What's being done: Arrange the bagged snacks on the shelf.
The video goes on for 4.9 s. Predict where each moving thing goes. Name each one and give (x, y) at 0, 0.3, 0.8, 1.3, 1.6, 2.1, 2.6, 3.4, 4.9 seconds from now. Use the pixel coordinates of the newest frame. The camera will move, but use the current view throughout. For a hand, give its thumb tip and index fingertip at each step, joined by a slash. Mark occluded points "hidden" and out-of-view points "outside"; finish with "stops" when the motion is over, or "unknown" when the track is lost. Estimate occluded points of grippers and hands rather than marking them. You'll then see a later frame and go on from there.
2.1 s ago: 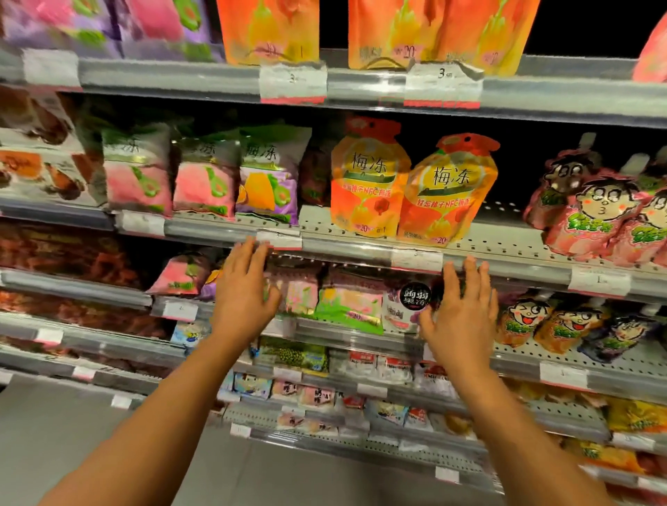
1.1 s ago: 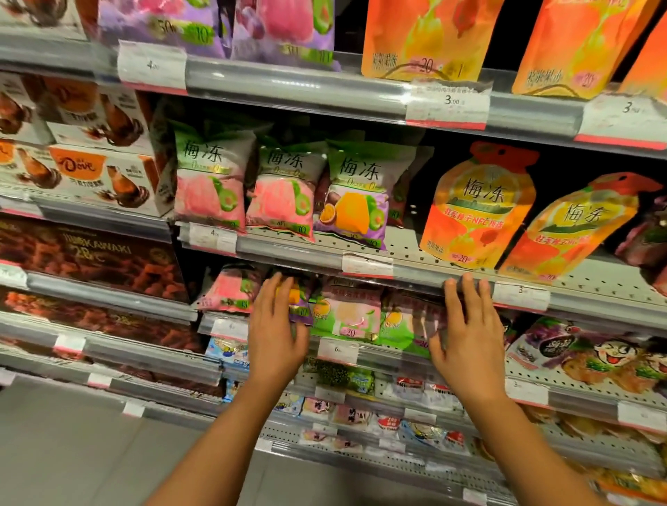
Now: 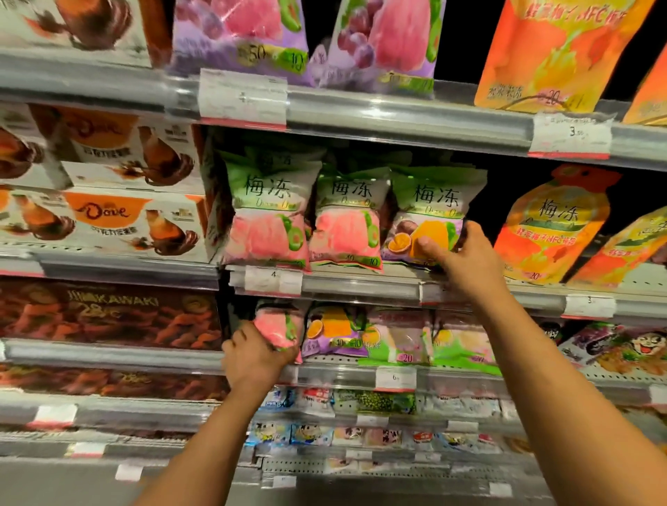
purple and green passion fruit jelly bag: (429, 216) (436, 211) (414, 360) (302, 337) (271, 326) stops
pink and green peach jelly bag: (279, 326) (280, 331) (255, 363) (202, 385) (194, 379) (238, 361) (366, 318) (466, 247) (422, 220)
left hand: (298, 349)/(250, 335) (295, 357)/(247, 336) (269, 402)/(234, 372) (214, 436)/(165, 394) (207, 428)/(154, 390) (260, 417)/(200, 377) (369, 397)/(326, 339) (367, 353)/(358, 293) (375, 341)/(358, 291)
right hand: (420, 237)/(450, 234) (424, 224)/(451, 225) (437, 361)/(420, 343) (296, 338)/(326, 335) (260, 316)/(288, 334) (267, 372)/(265, 370) (351, 373)/(377, 328) (458, 276)/(506, 234) (448, 425)/(450, 379)

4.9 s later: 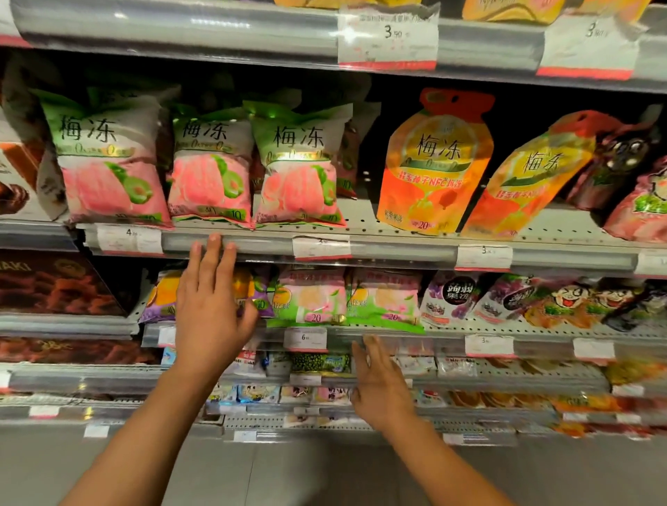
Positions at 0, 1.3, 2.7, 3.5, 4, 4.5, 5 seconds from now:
blue cartoon lollipop bag: hidden hidden (401, 393) (400, 389) (375, 416) (333, 386) (328, 388)
White Rabbit candy bag: (246, 364) (246, 364) (246, 364) (246, 364) (246, 364) (246, 364) (245, 345)
left hand: (247, 300)/(227, 248) (300, 417)/(293, 380) (306, 409)/(296, 378) (306, 410)/(295, 379) (304, 409)/(296, 379) (254, 376)/(232, 361) (257, 364)/(231, 348)
right hand: (350, 382)/(358, 338) (344, 376)/(361, 342) (361, 402)/(371, 394) (402, 393)/(416, 394) (389, 423)/(391, 418) (342, 392)/(342, 393) (338, 391)/(340, 394)

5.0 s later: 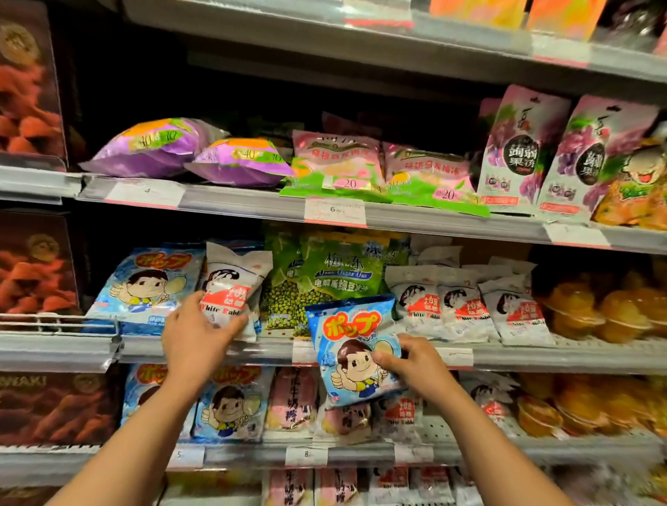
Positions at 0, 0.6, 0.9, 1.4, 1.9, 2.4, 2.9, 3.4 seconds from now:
blue cartoon lollipop bag: (355, 349) (330, 302) (255, 277) (249, 263) (228, 285) stops
White Rabbit candy bag: (230, 289) (213, 364) (215, 379) (217, 375) (214, 377) (313, 389) (438, 445) (455, 404)
left hand: (247, 312)/(207, 295) (225, 387)/(183, 339) (217, 404)/(193, 344) (219, 399)/(185, 338) (218, 401)/(190, 342) (312, 444)/(291, 399) (334, 408)/(317, 357) (333, 414)/(320, 358)
right hand: (373, 353)/(376, 358) (347, 309)/(357, 330) (274, 283)/(282, 301) (269, 265)/(280, 274) (249, 307)/(275, 284) (294, 417)/(313, 393) (426, 449)/(454, 434) (447, 402)/(477, 399)

